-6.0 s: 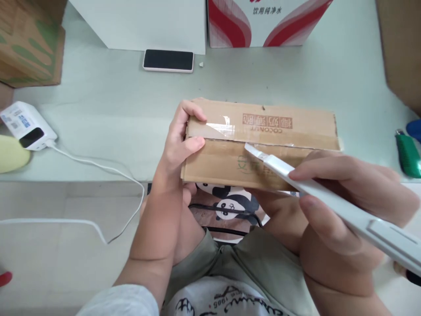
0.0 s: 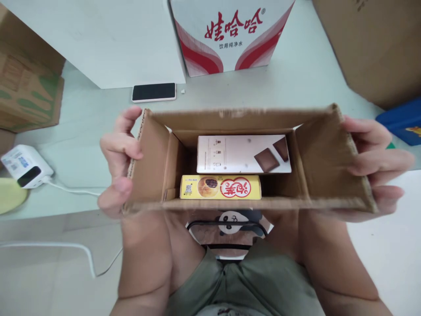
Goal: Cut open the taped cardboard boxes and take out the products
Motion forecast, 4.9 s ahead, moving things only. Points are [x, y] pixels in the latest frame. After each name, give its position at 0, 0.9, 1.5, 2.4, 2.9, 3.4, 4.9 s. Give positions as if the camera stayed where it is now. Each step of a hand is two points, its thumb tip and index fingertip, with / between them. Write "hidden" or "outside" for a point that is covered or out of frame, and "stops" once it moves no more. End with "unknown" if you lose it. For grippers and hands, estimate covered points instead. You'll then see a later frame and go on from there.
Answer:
brown cardboard box with printed flaps: [247, 161] [225, 184] [239, 203] [241, 166] [225, 128] stops
white Super Meal chocolate box: [243, 154] [243, 154] [243, 154] [248, 148] [236, 153] [213, 164] hidden
left hand: [130, 182]/[134, 168] [151, 204]/[162, 176] [159, 202]/[170, 180] [195, 224]/[191, 199] [169, 160]/[168, 135] [46, 186]/[125, 165] [67, 79]/[115, 96]
right hand: [288, 174]/[277, 165] [287, 189]/[264, 176] [279, 235]/[240, 194] [264, 168]/[243, 129] unknown

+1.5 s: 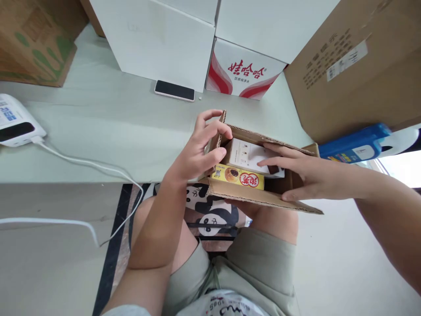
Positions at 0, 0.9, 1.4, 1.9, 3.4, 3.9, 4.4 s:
brown cardboard box with printed flaps: [263, 165] [262, 148] [256, 124] stops
white Super Meal chocolate box: [257, 158] [262, 141] [262, 138] [263, 133] outside [298, 114] [279, 83]
left hand: [229, 150]/[229, 143] [235, 176]/[234, 161] [226, 133]/[222, 119] [193, 118]/[209, 126] [193, 70]/[203, 87] [199, 116]/[202, 128] [205, 116]/[203, 125]
right hand: [279, 191]/[257, 167] [270, 154]/[261, 129] unknown

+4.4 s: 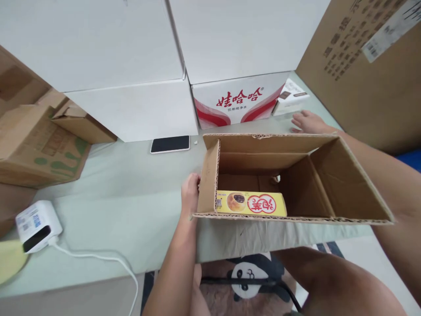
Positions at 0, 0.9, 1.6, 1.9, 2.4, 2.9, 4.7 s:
yellow cream puff box: [250, 204] [261, 219] [263, 197] [264, 186] [266, 169] hidden [244, 74]
left hand: [199, 173]/[200, 184] [177, 196]/[187, 202] [190, 189]/[198, 197] [190, 188]/[198, 198] [189, 189]/[195, 198] [179, 194]/[184, 202] [171, 64]/[182, 110]
right hand: [284, 108]/[298, 114] [277, 244]/[240, 204] [261, 185]/[239, 182] [257, 196]/[252, 193] [272, 189]/[262, 166] unknown

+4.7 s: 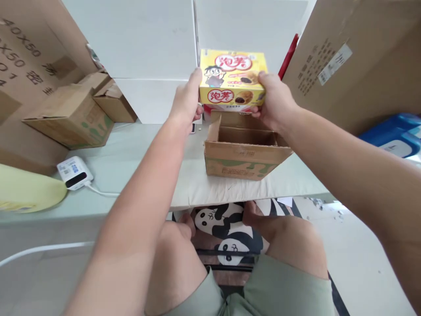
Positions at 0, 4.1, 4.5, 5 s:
brown cardboard box with printed flaps: [245, 149] hidden [303, 112] [297, 102]
yellow cream puff box: [233, 79] [265, 104] stops
left hand: [203, 70]/[204, 90] [193, 147]/[196, 154] [198, 146]/[200, 154] [200, 145]/[203, 153]

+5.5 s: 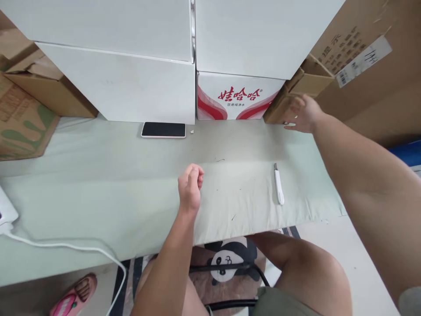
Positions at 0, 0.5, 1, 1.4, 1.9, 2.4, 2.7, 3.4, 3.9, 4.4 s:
brown cardboard box with plain taped flaps: [23, 118] [23, 118] outside outside outside outside [55, 151] [220, 174] [225, 175] [219, 178]
left hand: [198, 168]/[202, 178] [167, 179]/[176, 190] [78, 197]/[94, 214] [50, 210]/[71, 223] [64, 208]/[83, 222] [46, 212]/[70, 225] outside [152, 202]/[149, 162] [187, 190]/[175, 157] [192, 201]/[180, 160]

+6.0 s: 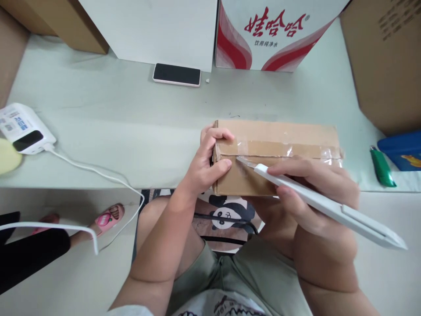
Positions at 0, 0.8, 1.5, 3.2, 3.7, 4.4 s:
white utility knife: [326, 205] [313, 205] [325, 206] hidden hidden hidden
brown cardboard box with plain taped flaps: hidden [279, 158] [279, 159] [283, 164] [277, 172] [305, 154]
right hand: [272, 183]/[266, 180] [269, 188]/[265, 185] [278, 183]/[275, 182] [362, 183]/[331, 161] unknown

